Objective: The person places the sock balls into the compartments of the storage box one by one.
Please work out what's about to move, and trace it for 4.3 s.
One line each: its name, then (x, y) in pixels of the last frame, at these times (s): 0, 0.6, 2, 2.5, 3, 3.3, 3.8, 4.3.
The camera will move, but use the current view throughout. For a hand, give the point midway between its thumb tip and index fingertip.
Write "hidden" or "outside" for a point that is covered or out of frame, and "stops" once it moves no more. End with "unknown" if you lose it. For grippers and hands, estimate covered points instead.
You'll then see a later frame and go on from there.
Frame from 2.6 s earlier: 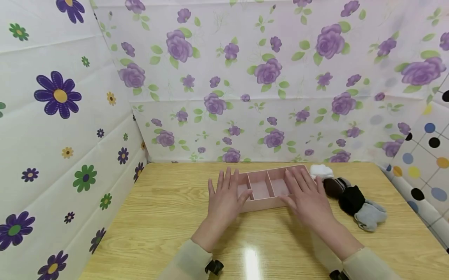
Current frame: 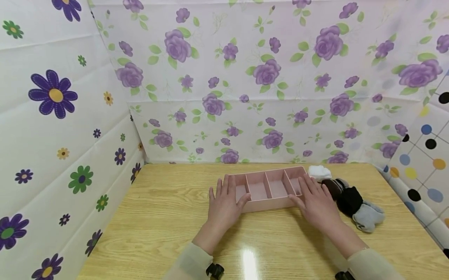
pink four-compartment storage box: (267, 190) (264, 191) (256, 191) stops
left hand: (238, 183) (236, 182) (229, 177) stops

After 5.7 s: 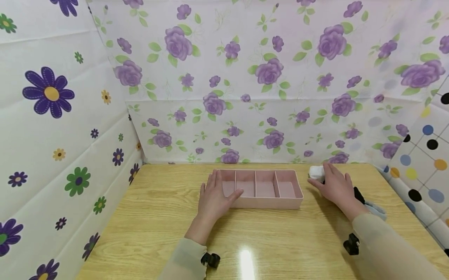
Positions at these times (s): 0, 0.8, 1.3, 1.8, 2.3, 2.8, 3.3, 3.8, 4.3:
white sock ball: (319, 173) (318, 172) (318, 172) (318, 172) (318, 170) (311, 166) (300, 171) (291, 179) (288, 184)
right hand: (311, 170) (312, 169) (312, 169) (313, 170) (312, 169) (305, 164) (295, 167) (286, 176) (282, 179)

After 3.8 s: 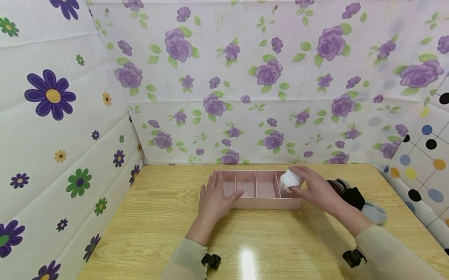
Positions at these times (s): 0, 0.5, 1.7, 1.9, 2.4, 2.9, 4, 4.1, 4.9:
white sock ball: (291, 180) (288, 184) (288, 191) stops
right hand: (286, 177) (282, 179) (284, 179) (286, 177) (298, 176) (311, 173) (326, 172) (327, 173) (327, 178)

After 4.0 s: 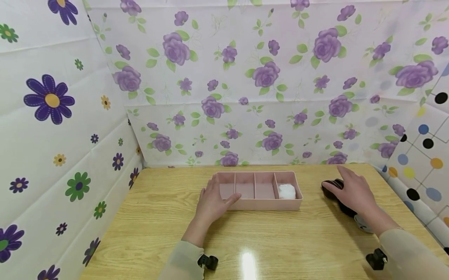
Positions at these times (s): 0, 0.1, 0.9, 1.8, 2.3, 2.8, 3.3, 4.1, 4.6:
brown and gray striped sock ball: (333, 188) (333, 188) (333, 188) (334, 187) (333, 188) (332, 188) (331, 188) (325, 184) (319, 181)
right hand: (325, 173) (325, 173) (326, 178) (325, 183) (324, 185) (324, 185) (322, 184) (317, 180) (310, 176)

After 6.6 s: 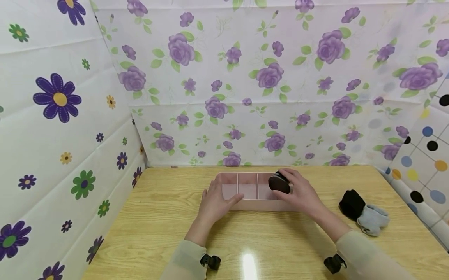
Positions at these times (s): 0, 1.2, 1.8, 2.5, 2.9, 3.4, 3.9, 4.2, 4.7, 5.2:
brown and gray striped sock ball: (280, 183) (272, 189) (267, 189) stops
right hand: (273, 179) (265, 184) (266, 183) (283, 184) (299, 187) (321, 191) (345, 198) (353, 203) (359, 206) (356, 203)

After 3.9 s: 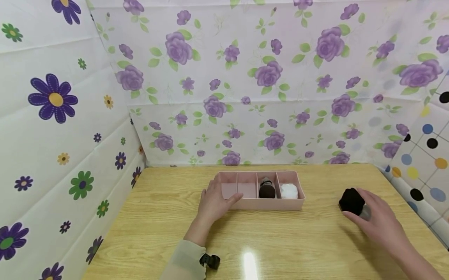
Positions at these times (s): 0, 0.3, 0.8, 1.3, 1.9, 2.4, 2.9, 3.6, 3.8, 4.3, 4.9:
light gray sock ball: (366, 213) (366, 213) (370, 217) (367, 212) (364, 208) (365, 209) (365, 208) (356, 198) (350, 195) (334, 187) (316, 180)
right hand: (344, 197) (353, 201) (359, 205) (356, 201) (356, 200) (358, 203) (359, 202) (350, 193) (345, 190) (330, 183) (313, 177)

